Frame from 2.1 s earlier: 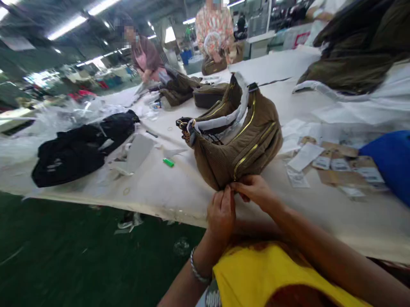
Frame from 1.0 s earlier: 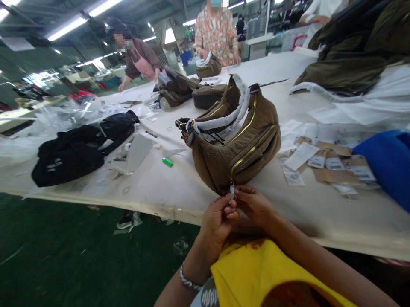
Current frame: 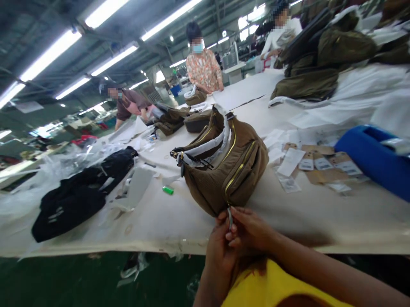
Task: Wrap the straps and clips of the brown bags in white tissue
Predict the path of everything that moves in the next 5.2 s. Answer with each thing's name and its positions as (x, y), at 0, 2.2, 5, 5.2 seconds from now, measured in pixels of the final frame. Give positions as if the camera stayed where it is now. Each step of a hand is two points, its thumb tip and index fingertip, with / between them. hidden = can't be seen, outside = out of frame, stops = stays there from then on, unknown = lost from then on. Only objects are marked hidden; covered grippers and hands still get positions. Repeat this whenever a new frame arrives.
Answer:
brown bag with gold zippers: (227, 172) (245, 174) (238, 175) (241, 177)
left hand: (230, 218)/(229, 217) (231, 188)/(222, 179) (220, 178)/(209, 172) (221, 181)/(214, 176)
right hand: (231, 209)/(223, 216) (337, 182)/(341, 179) (357, 185)/(359, 188) (373, 184)/(373, 185)

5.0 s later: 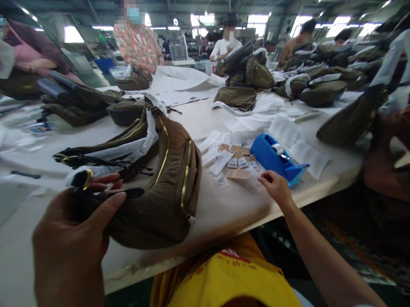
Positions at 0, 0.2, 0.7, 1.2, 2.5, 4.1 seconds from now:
brown bag with gold zippers: (157, 183) (162, 185) (158, 188) (158, 189) (165, 186) (182, 188)
small white tissue piece: hidden (265, 177) (226, 178) (173, 189) (165, 178) (170, 176)
left hand: (126, 192)/(109, 185) (128, 196)/(118, 190) (132, 197)/(126, 196) (130, 200)/(128, 198) (175, 213)/(126, 195) (158, 195)/(152, 213)
right hand: (260, 178)/(262, 179) (267, 176)/(268, 176) (228, 179)/(230, 179) (182, 189)/(182, 198) (156, 180)/(165, 191) (166, 185)/(173, 190)

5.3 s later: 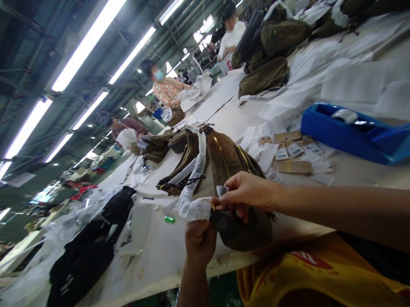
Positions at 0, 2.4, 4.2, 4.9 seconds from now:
brown bag with gold zippers: (234, 192) (241, 192) stops
small white tissue piece: (222, 192) (227, 188) (230, 187) (230, 193)
left hand: (219, 219)/(221, 223) (235, 201)/(229, 198) (232, 196)/(231, 199) (233, 200)/(229, 207)
right hand: (220, 203)/(225, 206) outside (233, 199)/(237, 200) (237, 195)/(219, 185)

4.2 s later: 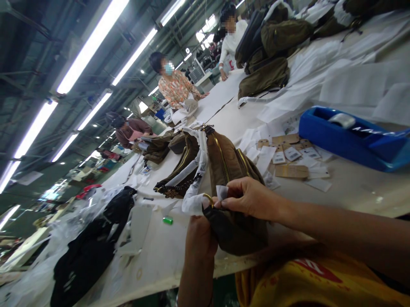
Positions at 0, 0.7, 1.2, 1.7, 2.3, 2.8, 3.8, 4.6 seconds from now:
brown bag with gold zippers: (233, 194) (234, 196) (235, 195) (237, 192) (240, 187) (242, 187) (231, 189) (222, 198)
small white tissue piece: (222, 193) (222, 199) (225, 203) (231, 200) (237, 194) (241, 195) (227, 209) (214, 202)
right hand: (223, 206)/(227, 207) (228, 202)/(210, 192) (224, 198)/(212, 194) (232, 191)/(219, 185) (236, 198)/(233, 200) (243, 199)/(234, 205) (243, 215)/(229, 207) (293, 166)/(289, 167)

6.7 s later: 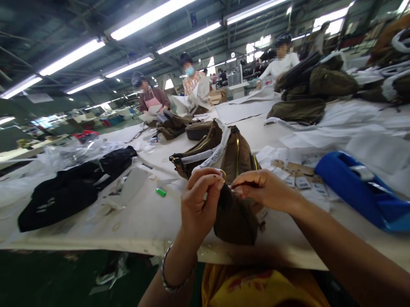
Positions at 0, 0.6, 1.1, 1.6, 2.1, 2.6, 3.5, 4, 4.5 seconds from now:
brown cardboard hang tag: (261, 217) (272, 227) (260, 219) hidden hidden hidden hidden hidden hidden
left hand: (220, 185)/(225, 184) (226, 191)/(233, 190) (244, 194)/(251, 196) (240, 192)/(246, 194) (242, 191)/(246, 200) (241, 192)/(245, 204) (238, 194)/(243, 206) stops
right hand: (237, 190)/(233, 194) (269, 210)/(264, 204) (256, 189)/(248, 186) (254, 179)/(252, 176) (253, 182)/(249, 183) (249, 186)/(246, 186) (246, 190)/(245, 191) (244, 194)/(239, 191) (243, 194)/(243, 186)

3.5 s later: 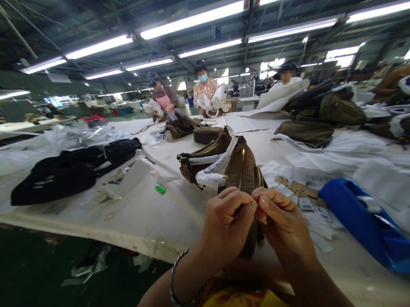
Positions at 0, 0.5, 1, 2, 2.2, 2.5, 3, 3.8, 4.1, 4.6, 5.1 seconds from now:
brown bag with gold zippers: (243, 189) (243, 189) (243, 189) (243, 189) (243, 189) (243, 189) (243, 189) (217, 203) (215, 201) (213, 215) (203, 215)
left hand: (253, 203)/(257, 216) (250, 203)/(253, 216) (250, 204)/(253, 216) (244, 205)/(247, 210) (244, 206)/(247, 215) (244, 209)/(250, 219) (210, 211)/(197, 195) (177, 180)/(175, 171) (175, 171)/(176, 165) (184, 177)/(184, 175) (198, 169)/(198, 163)
right hand: (261, 200)/(259, 201) (257, 205)/(254, 200) (256, 204)/(257, 196) (255, 209)/(256, 208) (253, 211)/(255, 214) (254, 211)/(254, 220) (271, 189)/(265, 183) (259, 176)/(252, 179) (254, 193)/(251, 196) (249, 199)/(247, 199) (232, 229)/(234, 227)

